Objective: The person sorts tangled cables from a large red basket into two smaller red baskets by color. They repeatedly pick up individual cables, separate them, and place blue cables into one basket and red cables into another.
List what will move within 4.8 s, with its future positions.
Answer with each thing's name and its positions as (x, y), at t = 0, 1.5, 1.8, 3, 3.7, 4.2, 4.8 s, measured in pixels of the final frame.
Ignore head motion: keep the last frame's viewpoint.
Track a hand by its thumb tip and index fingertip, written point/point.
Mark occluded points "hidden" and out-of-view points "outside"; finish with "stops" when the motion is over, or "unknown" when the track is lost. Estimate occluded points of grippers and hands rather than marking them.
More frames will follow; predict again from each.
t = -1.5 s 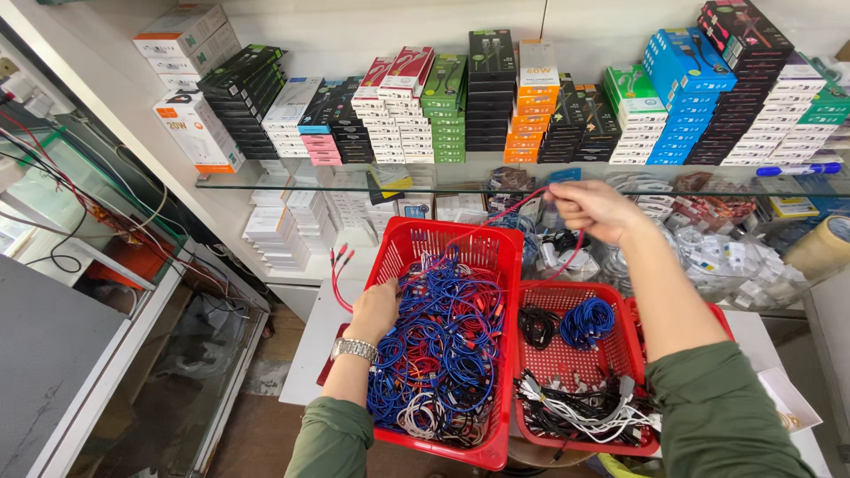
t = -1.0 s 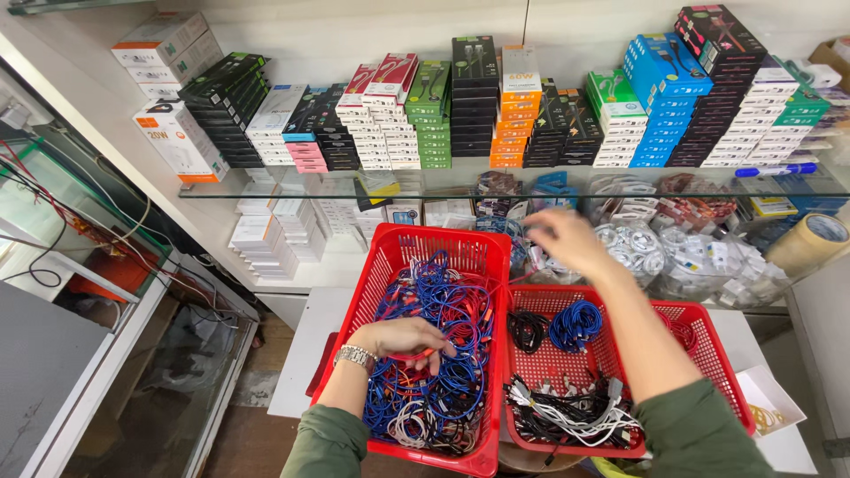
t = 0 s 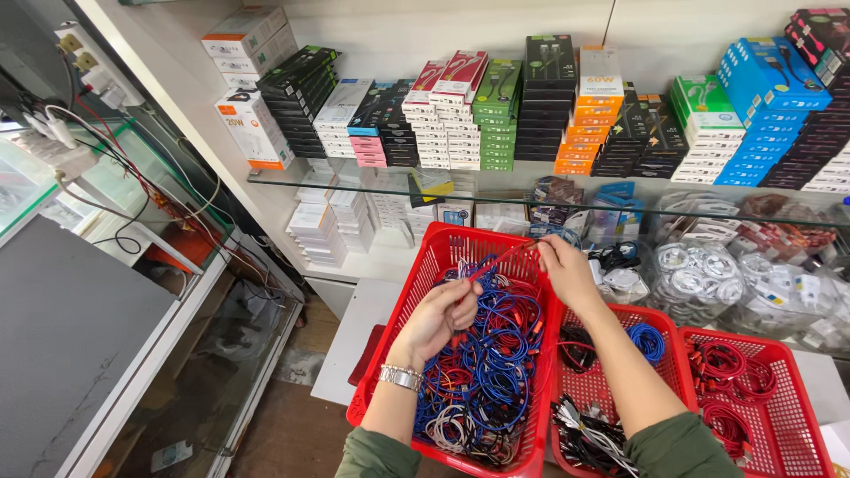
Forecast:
red charging cable: (505, 255) (476, 265) (472, 285) (503, 291) (512, 304) (481, 296) (589, 269)
left hand: (465, 279)/(478, 293) (461, 280)/(449, 284) (451, 271)/(439, 274) (511, 269)/(507, 285) (487, 277)/(488, 297) (492, 250)/(495, 250) (468, 297)/(458, 298)
right hand: (538, 247)/(532, 252) (516, 277)/(519, 260) (488, 318)/(478, 327) (518, 325)/(508, 312) (539, 309)/(530, 315) (489, 347)/(482, 343) (652, 276)/(647, 281)

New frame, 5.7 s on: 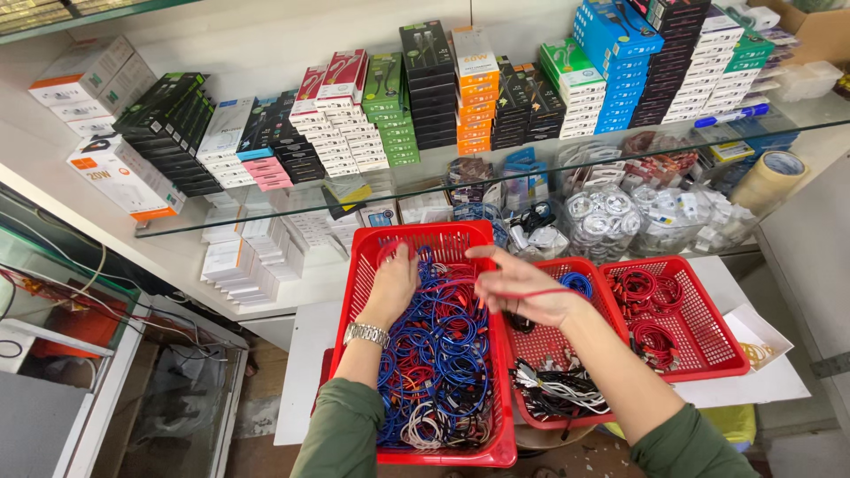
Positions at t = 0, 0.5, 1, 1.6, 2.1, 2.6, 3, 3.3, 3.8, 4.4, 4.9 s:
red charging cable: (458, 279) (453, 271) (495, 289) (539, 284) (612, 281) (639, 276) (656, 281) (675, 287) (686, 281) (677, 281) (664, 291)
left hand: (417, 254)/(413, 260) (421, 245)/(432, 251) (494, 277)/(499, 301) (542, 268)/(539, 269) (613, 273)/(615, 270) (634, 267)/(628, 265) (649, 274)/(651, 274) (679, 293)/(668, 285) (674, 290)/(671, 271) (680, 314)/(682, 304) (582, 260)/(589, 254)
right hand: (489, 282)/(472, 260) (532, 263)/(514, 270) (542, 259)/(529, 262) (573, 281)/(573, 283) (639, 279)/(618, 269) (708, 277)/(696, 275) (688, 287)/(669, 291) (690, 302)/(689, 291) (707, 282)/(705, 270) (695, 290)/(696, 272) (596, 250)/(594, 241)

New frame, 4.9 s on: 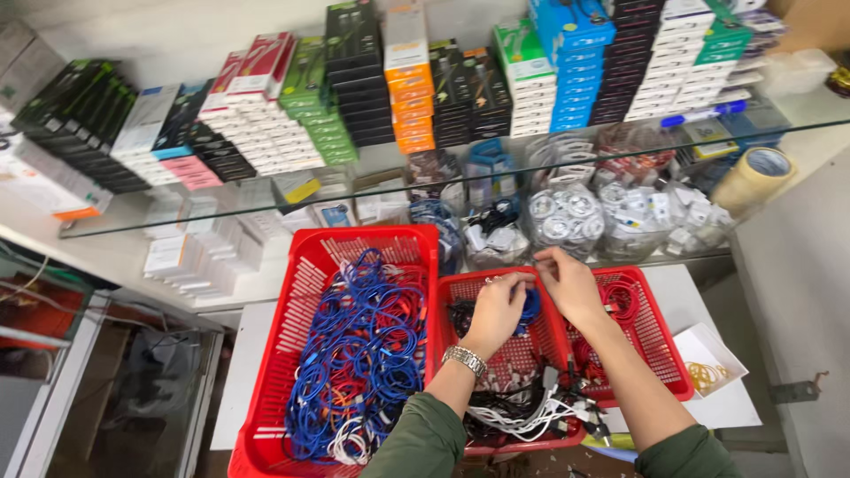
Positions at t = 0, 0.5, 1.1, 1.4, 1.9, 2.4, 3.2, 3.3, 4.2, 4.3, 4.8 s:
blue charging cable: hidden (361, 329) (309, 283) (382, 280) (392, 276) (341, 308) (318, 318) (322, 315) (352, 315) (350, 317) (361, 299)
left hand: (521, 284)/(529, 277) (329, 332)/(339, 327) (388, 336)/(346, 308) (383, 368)/(376, 351) (423, 372)/(417, 376) (327, 309)/(356, 308) (255, 347)/(258, 336) (283, 334)/(271, 316) (327, 326)/(335, 331) (326, 325)/(329, 327) (353, 354)/(354, 356)
right hand: (541, 268)/(540, 258) (389, 342)/(390, 338) (324, 275)/(316, 247) (392, 248)/(388, 227) (402, 244)/(388, 228) (381, 279)/(367, 270) (359, 294)/(354, 288) (346, 301)/(338, 296) (389, 298)/(386, 302) (380, 294)/(375, 309) (394, 268)/(383, 276)

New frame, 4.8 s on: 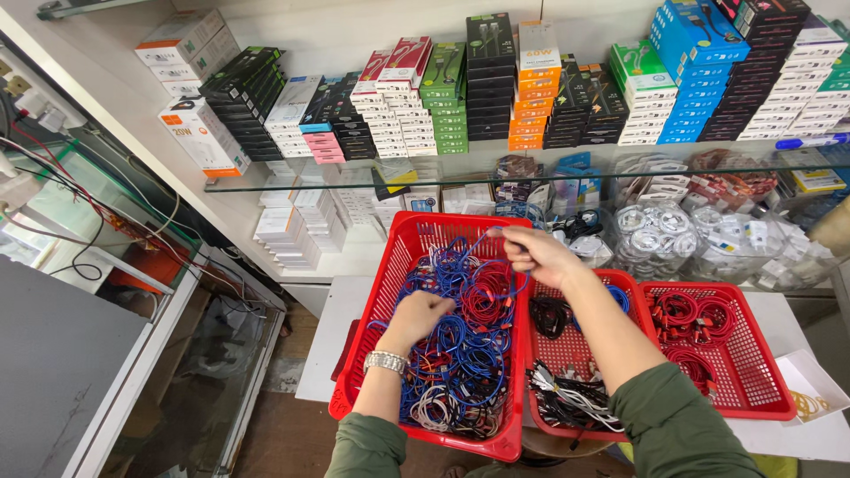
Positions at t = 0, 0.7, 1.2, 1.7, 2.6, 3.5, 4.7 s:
blue charging cable: (467, 255) (453, 254) (484, 266) (489, 229) (475, 240) (436, 253) (440, 248)
left hand: (453, 302)/(449, 307) (315, 244)/(321, 240) (464, 279)/(459, 286) (440, 291)/(450, 299) (434, 273)/(445, 290) (413, 239)/(428, 244) (434, 271)/(425, 267)
right hand: (506, 231)/(491, 239) (593, 301)/(594, 284) (507, 260)/(503, 261) (561, 220)/(559, 201) (496, 235)/(495, 237) (455, 280)/(450, 282) (461, 296)/(456, 291)

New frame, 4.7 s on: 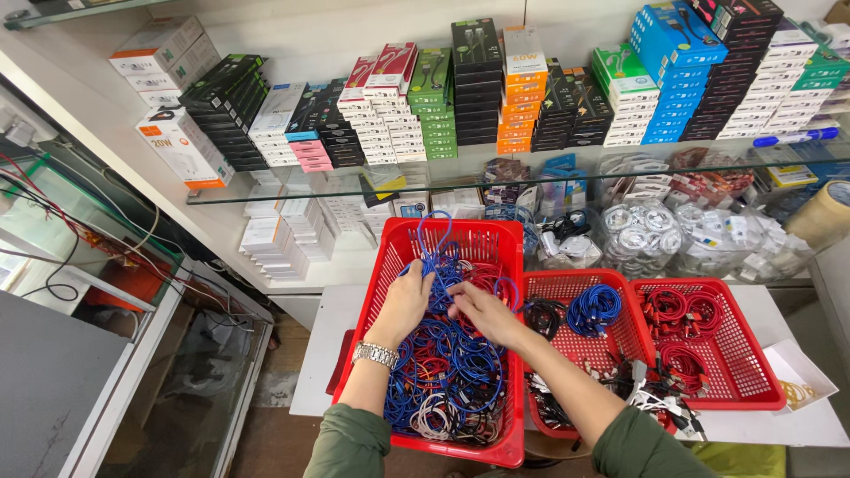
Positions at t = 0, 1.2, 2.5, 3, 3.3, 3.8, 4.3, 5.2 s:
blue charging cable: (436, 252) (399, 252) (422, 299) (416, 258) (451, 296) (437, 260) (480, 270) (541, 302)
left hand: (431, 276)/(421, 273) (377, 230)/(383, 227) (420, 287)/(411, 306) (425, 246)/(428, 250) (457, 300)/(452, 320) (454, 255)/(453, 266) (471, 258)/(476, 264) (525, 299)/(528, 294)
right hand: (459, 300)/(453, 296) (431, 338)/(433, 337) (499, 260)/(496, 240) (440, 337)/(439, 333) (497, 267)/(491, 266) (465, 309)/(460, 309) (494, 271)/(486, 259) (557, 294)/(545, 290)

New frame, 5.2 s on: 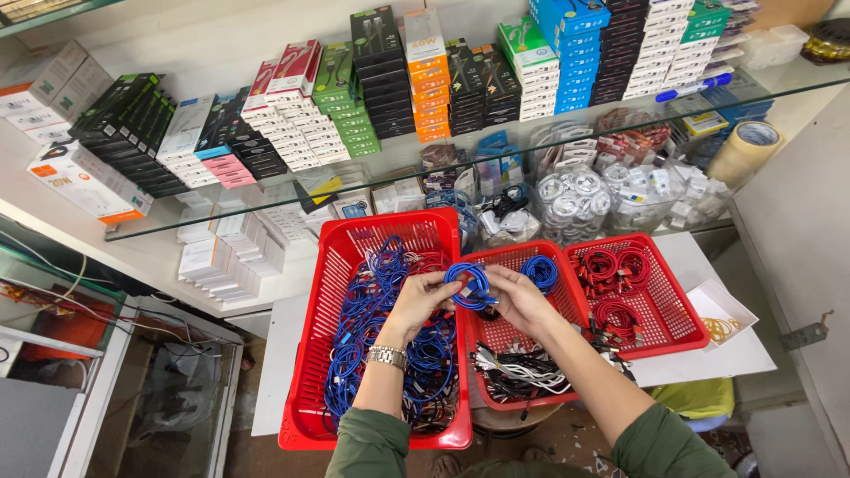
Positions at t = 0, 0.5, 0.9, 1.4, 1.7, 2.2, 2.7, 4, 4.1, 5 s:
blue charging cable: (470, 285) (528, 273) (536, 312) (537, 317) (540, 314) (540, 314) (540, 314) hidden hidden hidden
blue charging cable: hidden hidden hidden hidden hidden (406, 321) (379, 317) (378, 272) (387, 266) (368, 216)
left hand: (457, 285)/(462, 279) (519, 286)/(513, 277) (525, 322)/(517, 318) (533, 323)/(522, 326) (516, 291)/(514, 294) (387, 291)/(391, 290) (351, 315)/(357, 316) (332, 283)/(335, 266) (330, 286)/(329, 270) (300, 256)/(309, 257)
right hand: (488, 274)/(477, 272) (530, 284)/(530, 271) (542, 299)/(531, 292) (555, 314)/(547, 315) (530, 285)/(527, 290) (425, 318)/(420, 315) (400, 330)/(407, 325) (420, 248)/(422, 255) (429, 242)/(428, 248) (397, 204)/(394, 213)

